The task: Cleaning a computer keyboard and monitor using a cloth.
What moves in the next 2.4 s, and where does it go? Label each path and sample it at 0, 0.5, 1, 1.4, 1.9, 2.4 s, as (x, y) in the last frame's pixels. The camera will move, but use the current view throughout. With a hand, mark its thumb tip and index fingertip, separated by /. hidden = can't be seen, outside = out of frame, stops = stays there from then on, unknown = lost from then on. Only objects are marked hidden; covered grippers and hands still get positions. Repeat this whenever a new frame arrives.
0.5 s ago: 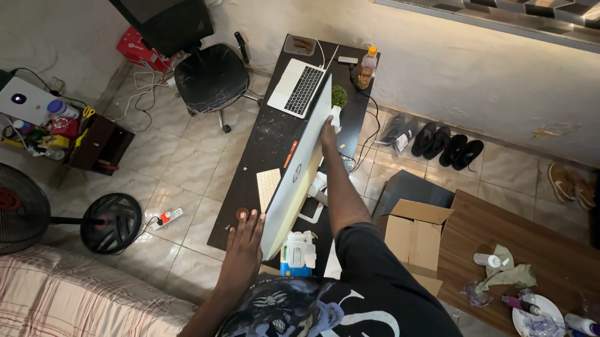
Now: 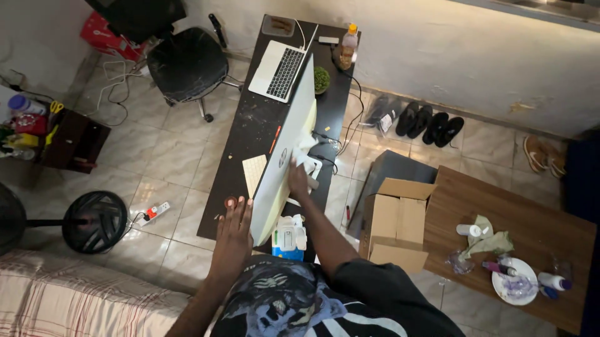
white cleaning wipe: (301, 154) (300, 163) (295, 165) (272, 204) (265, 226) (261, 247)
right hand: (294, 159)/(295, 156) (286, 170)/(295, 157) (285, 183)/(285, 163) (268, 231)/(265, 212) (259, 254)/(260, 232) (266, 242)/(262, 238)

